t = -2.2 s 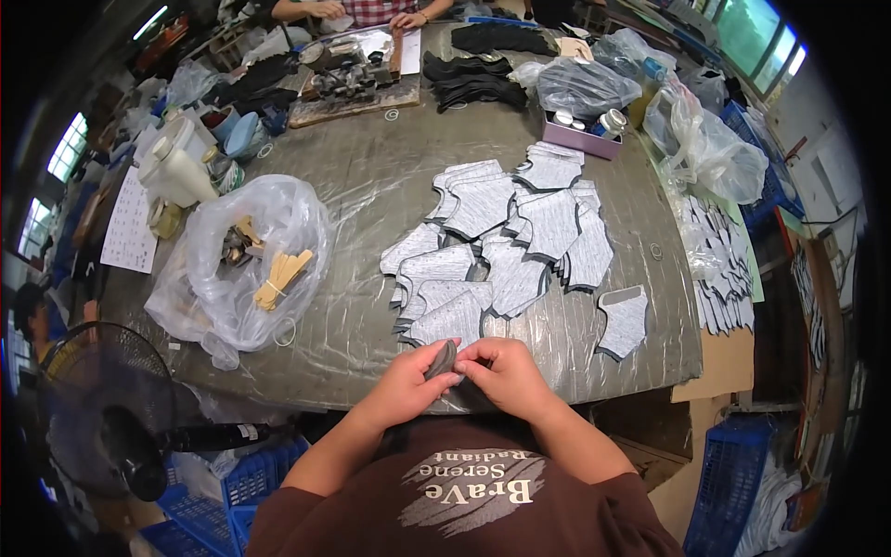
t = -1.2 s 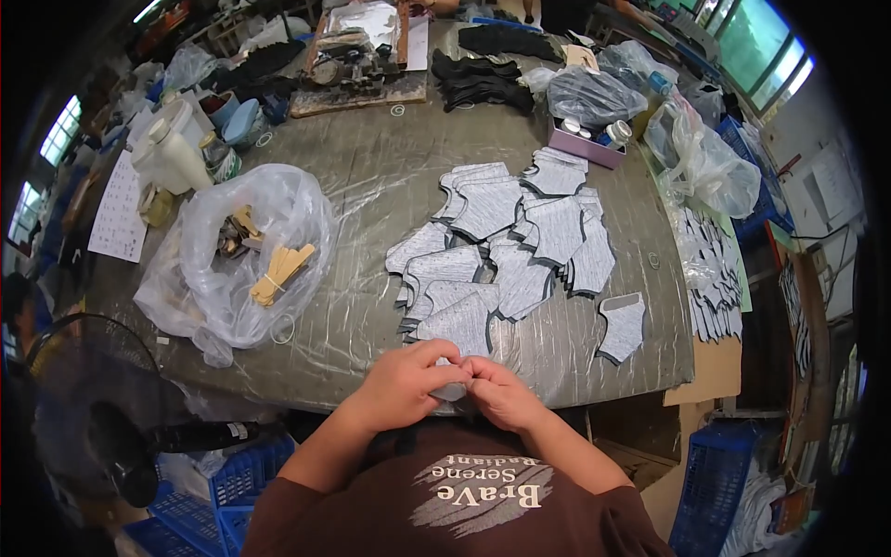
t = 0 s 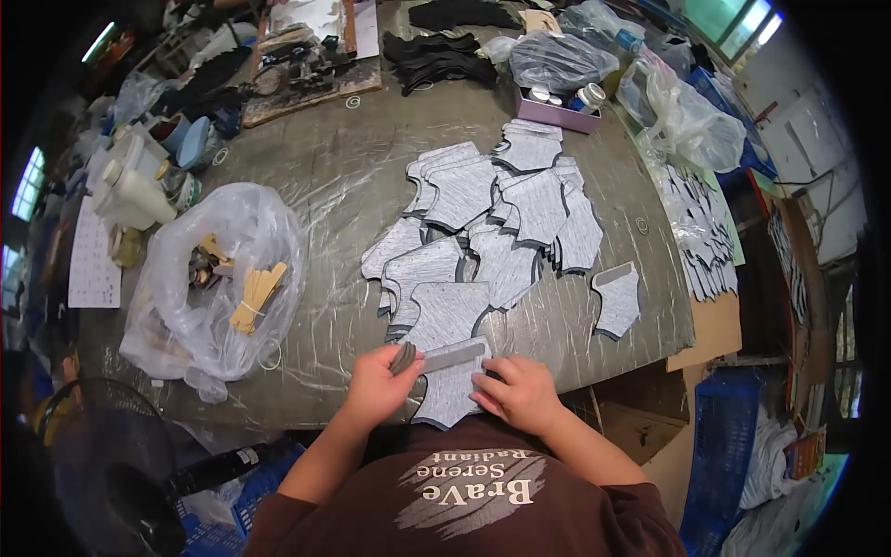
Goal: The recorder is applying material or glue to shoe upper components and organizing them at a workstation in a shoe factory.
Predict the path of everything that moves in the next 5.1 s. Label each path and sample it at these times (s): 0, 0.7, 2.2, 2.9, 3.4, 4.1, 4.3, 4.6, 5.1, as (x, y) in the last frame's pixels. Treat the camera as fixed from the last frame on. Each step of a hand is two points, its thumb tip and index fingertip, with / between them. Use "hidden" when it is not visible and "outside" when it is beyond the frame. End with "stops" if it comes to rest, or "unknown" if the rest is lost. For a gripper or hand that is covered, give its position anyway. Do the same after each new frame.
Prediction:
bundle of adhesive strips: (402, 359) (389, 354) (399, 353) (415, 347) (425, 341) (449, 365) (452, 366) (422, 353) (359, 355)
gray fabric shoe piece: (451, 383) (448, 385) (447, 387) (455, 382) (601, 316) (615, 306) stops
gray fabric shoe piece: (448, 312) (448, 312) (448, 312) (448, 312) (448, 312) (448, 312) (448, 312) (448, 312) (439, 342)
gray adhesive strip: (454, 358) (443, 354) (446, 354) (457, 348) (602, 290) (610, 282) stops
gray adhesive strip: hidden hidden hidden hidden hidden hidden hidden (480, 376) (419, 334)
left hand: (417, 365)/(416, 363) (407, 364)/(404, 363) (415, 359)/(412, 362) (418, 358)/(411, 351) (427, 346)/(424, 329) (459, 377)/(460, 345) (462, 382)/(467, 356) (446, 362)/(446, 347) (392, 357)/(384, 353)
right hand: (479, 398)/(481, 383) (469, 398)/(478, 388) (475, 391)/(481, 383) (479, 384)/(488, 364) (620, 300)/(618, 285) (472, 366)/(471, 364) (472, 365)/(469, 368) (481, 354)/(484, 359) (472, 339)/(467, 327)

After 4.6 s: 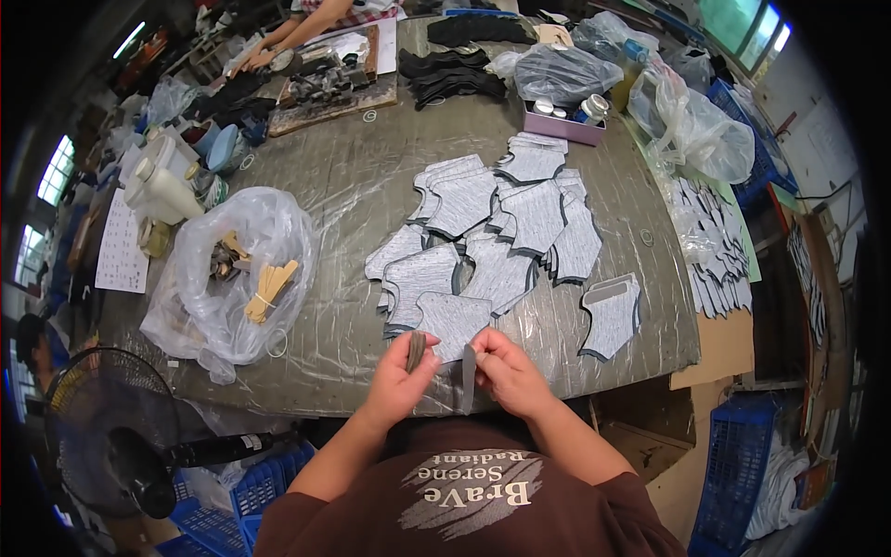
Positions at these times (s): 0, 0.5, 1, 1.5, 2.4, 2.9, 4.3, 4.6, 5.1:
bundle of adhesive strips: (415, 351) (358, 349) (366, 352) (360, 347) (392, 348) (401, 335) (418, 344) (425, 338) (403, 337)
gray fabric shoe piece: (450, 322) (432, 342) (441, 376) (443, 376) (443, 376) (443, 377) (490, 361) (494, 368) (614, 316)
gray adhesive strip: (468, 377) (416, 334) (429, 356) (420, 354) (443, 352) (447, 348) (479, 331) (490, 340) (617, 287)
gray adhesive strip: hidden hidden hidden (464, 363) (417, 388) (420, 378) (455, 386) (466, 377) (453, 363)
left hand: (437, 362)/(438, 348) (389, 354)/(381, 349) (395, 369)/(388, 361) (387, 362)/(385, 354) (411, 362)/(407, 368) (413, 349)/(408, 355) (445, 357)/(442, 356) (451, 349)/(448, 350) (428, 348)/(426, 341)
right hand: (471, 356)/(473, 361) (466, 342)/(461, 331) (467, 394)/(474, 387) (496, 360)/(497, 363) (485, 365)/(487, 358) (474, 384)/(476, 376) (551, 340)/(550, 332) (548, 351)/(550, 339) (637, 314)/(644, 308)

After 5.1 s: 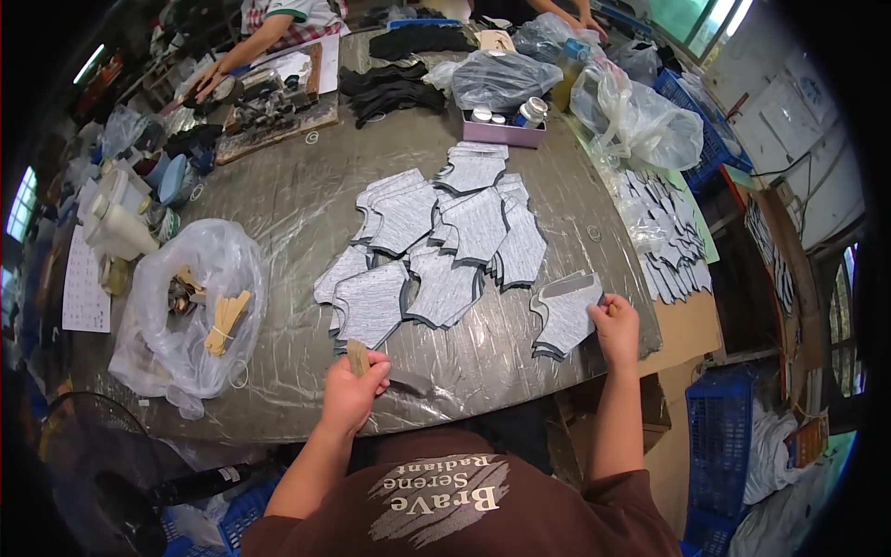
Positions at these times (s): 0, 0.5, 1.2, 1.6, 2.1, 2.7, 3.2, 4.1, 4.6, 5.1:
bundle of adhesive strips: (358, 358) (336, 364) (376, 375) (373, 378) (324, 371) (344, 365) (347, 365) (351, 378) (350, 372) (378, 385)
gray fabric shoe piece: (370, 304) (373, 308) (403, 356) (403, 356) (403, 356) (395, 396) (393, 397) (396, 394) (408, 398) (414, 415)
gray adhesive strip: (409, 379) (398, 384) (402, 428) (396, 432) (382, 360) (390, 365) (391, 365) (391, 365) (410, 373) (412, 397)
tan backing paper scraps: hidden hidden (435, 386) (434, 403) (466, 369) hidden hidden (451, 382) (472, 363) (463, 372)
left hand: (383, 366)/(380, 360) (364, 374)/(364, 363) (398, 396)/(397, 386) (401, 403)/(400, 393) (355, 373)/(351, 367) (366, 373)/(363, 373) (368, 373)/(365, 375) (364, 376)/(360, 371) (367, 375)/(371, 376) (393, 401)/(397, 406)
right hand: (590, 310)/(597, 303) (407, 353)/(397, 319) (410, 400)/(408, 404) (405, 403)/(409, 407) (467, 333)/(467, 333) (419, 407)/(421, 396) (422, 407)/(422, 396) (424, 390)/(438, 362) (439, 377)/(447, 348) (435, 395)/(435, 362)

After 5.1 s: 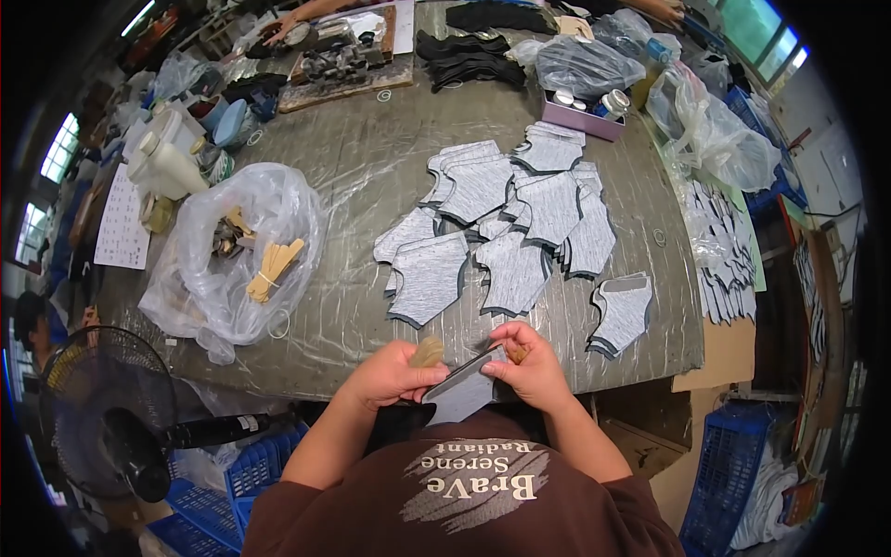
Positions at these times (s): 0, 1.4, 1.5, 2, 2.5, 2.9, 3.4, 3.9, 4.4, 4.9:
bundle of adhesive strips: (427, 354) (432, 330) (430, 327) (439, 316) (422, 336) (450, 358) (449, 356) (427, 331) (436, 368) (397, 330)
gray fabric shoe piece: (462, 390) (629, 324) (669, 308) (625, 301) (625, 315) stops
gray fabric shoe piece: (427, 280) (470, 362) (470, 359) (465, 351) (458, 368) (456, 379) stops
gray adhesive strip: (465, 372) hidden hidden (620, 288) stops
gray adhesive strip: hidden hidden hidden hidden hidden hidden hidden (468, 366) (482, 383) (448, 338)
tan backing paper scraps: (517, 354) hidden hidden hidden hidden hidden hidden (489, 387) (498, 355) (516, 358)
left hand: (440, 372)/(442, 378) (438, 344)/(437, 344) (438, 338)/(438, 336) (428, 327)/(428, 319) (428, 350)/(445, 336) (452, 372)/(460, 350) (454, 371)/(463, 350) (441, 353)/(444, 337) (444, 376)/(449, 364) (416, 343)/(413, 342)
right hand: (484, 373)/(490, 339) (635, 342)/(640, 345) (664, 333)/(670, 329) (607, 312)/(617, 308) (471, 382)/(480, 367) (464, 367)/(462, 366) (465, 365)/(462, 364) (479, 352)/(481, 353) (478, 349)/(476, 357) (504, 350)/(505, 344)

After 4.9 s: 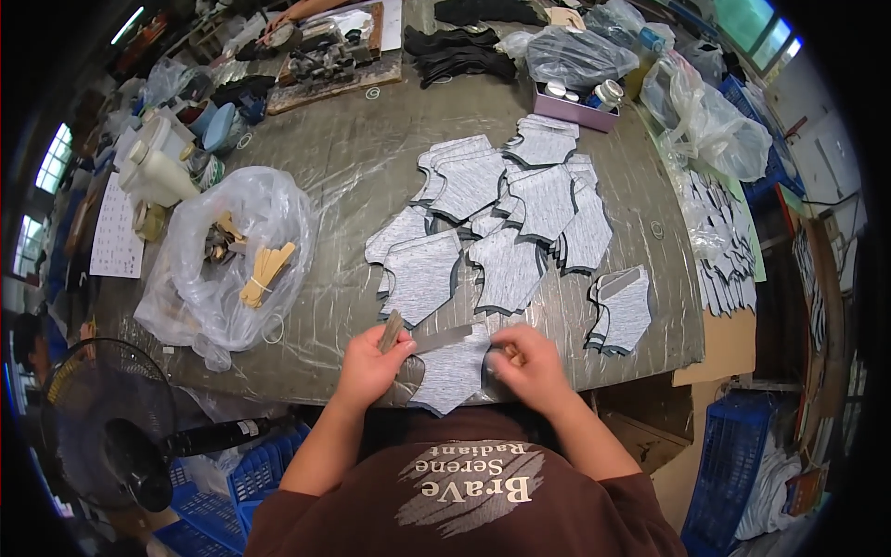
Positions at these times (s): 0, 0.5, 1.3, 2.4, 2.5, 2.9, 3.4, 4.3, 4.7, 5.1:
bundle of adhesive strips: (391, 331) (408, 329) (400, 334) hidden hidden hidden (418, 327) (400, 412) (415, 349) (405, 379)
gray fabric shoe piece: (451, 370) (451, 370) (461, 371) (453, 374) (453, 374) (452, 373) (444, 376) (479, 379) (468, 406) (475, 398)
gray adhesive strip: (443, 338) (452, 339) (458, 339) (452, 342) (451, 342) (454, 339) (447, 341) (464, 363) (475, 376) (474, 379)
tan backing paper scraps: (512, 356) (485, 381) (508, 360) hidden hidden hidden (468, 390) (518, 378) (546, 369) (541, 370)
left hand: (411, 344)/(407, 344) (421, 346)/(417, 346) (423, 347)/(413, 343) (415, 359)/(417, 349) (415, 360)/(418, 348) (418, 353)/(415, 345) (411, 339)/(405, 336) (430, 396)/(426, 392) (444, 387)/(436, 372) (440, 405)/(428, 390)
right hand: (499, 349)/(501, 343) (475, 374)/(477, 364) (482, 364)/(497, 327) (472, 391)/(456, 371) (470, 392)/(452, 371) (464, 393)/(443, 370) (471, 383)/(456, 363) (500, 416)/(507, 422) (506, 376)/(513, 370) (504, 400)/(514, 395)

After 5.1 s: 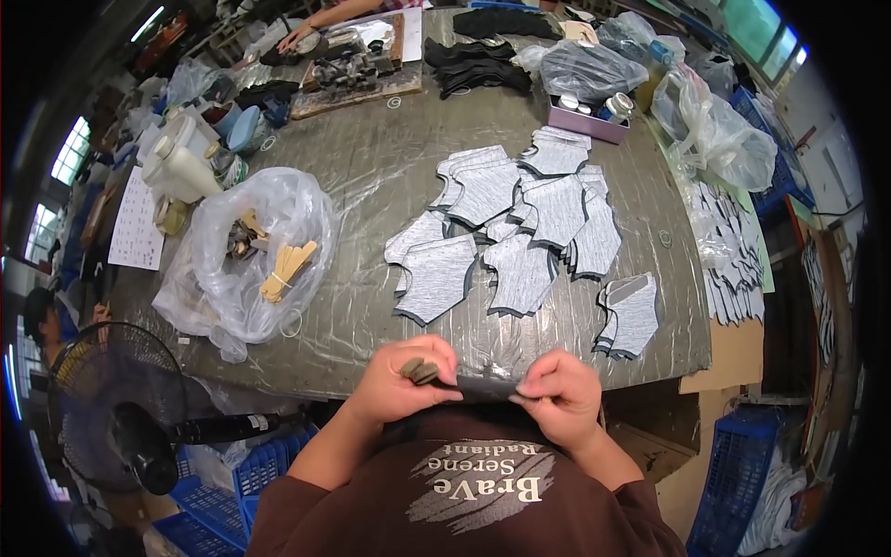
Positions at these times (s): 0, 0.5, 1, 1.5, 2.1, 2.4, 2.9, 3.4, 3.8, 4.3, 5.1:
bundle of adhesive strips: (419, 372) (423, 393) (443, 355) (415, 314) (424, 346) (450, 339) (453, 346) (426, 335) (385, 333) (404, 318) (418, 320)
gray fabric shoe piece: (486, 387) (484, 383) (482, 405) (574, 356) (627, 316) stops
gray fabric shoe piece: (436, 278) (436, 278) (436, 278) (436, 278) (461, 321) (461, 313) (461, 313) (461, 313) (461, 313) (444, 357) (444, 356)
gray adhesive strip: (485, 373) (485, 376) (484, 380) (575, 321) (626, 291) stops
gray adhesive strip: hidden hidden hidden hidden hidden hidden hidden (473, 378) (443, 334) (450, 333) (452, 334)
tan backing paper scraps: (550, 368) (544, 369) (539, 370) hidden hidden hidden (495, 346) (488, 387) (518, 339) hidden hidden
left hand: (451, 399)/(441, 383) (448, 402)/(450, 396) (463, 399)/(466, 379) (432, 325)/(429, 308) (437, 361)/(441, 337) (445, 358)/(460, 338) (456, 361)/(466, 341) (447, 348)/(447, 328) (406, 334)/(404, 332) (416, 331)/(414, 329) (424, 336)/(421, 335)
right hand: (514, 395)/(523, 391) (503, 417)/(514, 419) (505, 377)/(513, 371) (607, 318)/(608, 310) (544, 323)/(547, 311) (465, 348)/(461, 347) (468, 350)/(466, 352) (472, 348)/(474, 353) (522, 304)/(520, 305) (469, 377)/(474, 362) (476, 376)/(478, 366)

